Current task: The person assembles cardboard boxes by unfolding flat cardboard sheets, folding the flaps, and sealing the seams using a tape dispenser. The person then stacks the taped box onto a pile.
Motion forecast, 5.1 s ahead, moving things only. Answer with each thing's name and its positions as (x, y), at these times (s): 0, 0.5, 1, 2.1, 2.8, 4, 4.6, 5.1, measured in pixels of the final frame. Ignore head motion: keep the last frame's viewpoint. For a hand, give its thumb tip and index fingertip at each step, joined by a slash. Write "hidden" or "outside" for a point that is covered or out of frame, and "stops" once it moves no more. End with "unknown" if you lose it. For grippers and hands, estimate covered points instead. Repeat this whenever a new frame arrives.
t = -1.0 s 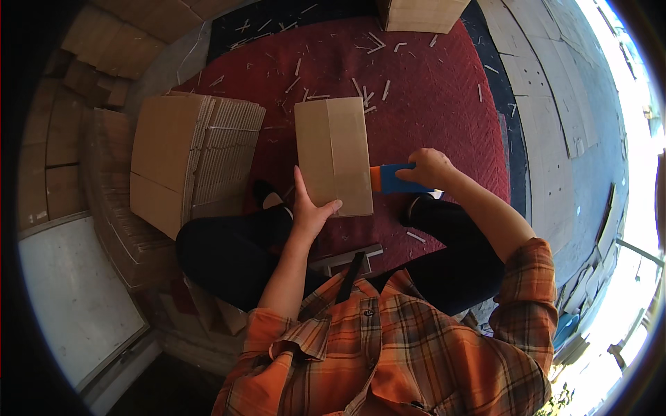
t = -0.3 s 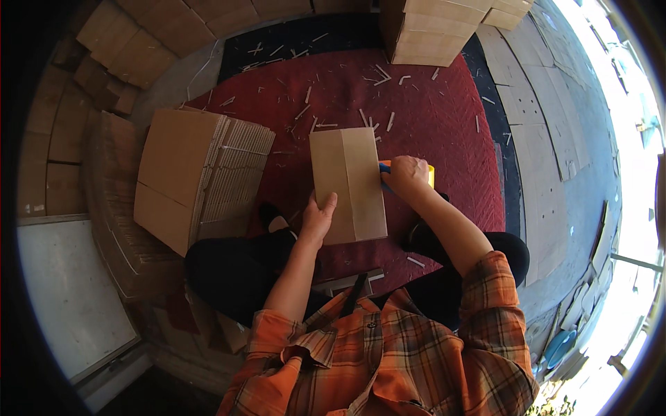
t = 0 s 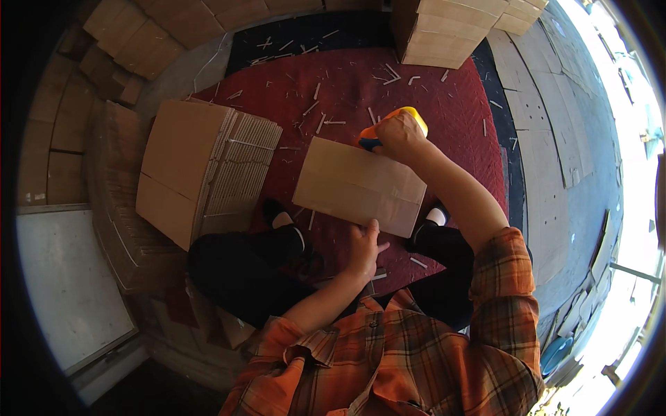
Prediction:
blue and orange tape dispenser: (391, 130) (388, 133) (408, 196) (386, 193) (379, 189) (377, 188) (457, 192) (447, 192)
left hand: (375, 219)/(368, 212) (384, 214)/(393, 225) (331, 183)/(356, 185) (289, 184)/(291, 186) (304, 180)/(307, 183) (350, 202)/(314, 170) (359, 216)/(330, 177) (415, 219)/(392, 172)
right hand: (378, 147)/(386, 140) (392, 137)/(403, 130) (423, 197)/(428, 191) (387, 190)/(403, 185) (374, 186)/(396, 183) (369, 185)/(392, 180) (460, 188)/(469, 184) (450, 188)/(458, 183)

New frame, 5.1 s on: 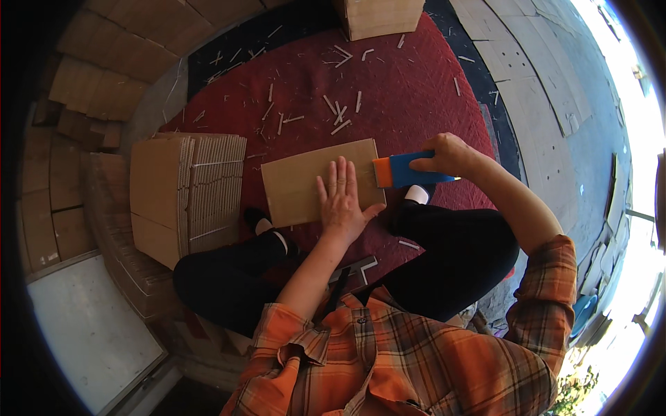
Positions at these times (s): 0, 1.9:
blue and orange tape dispenser: (413, 170) (378, 163)
right hand: (413, 165)/(425, 158) (375, 142)/(370, 145)

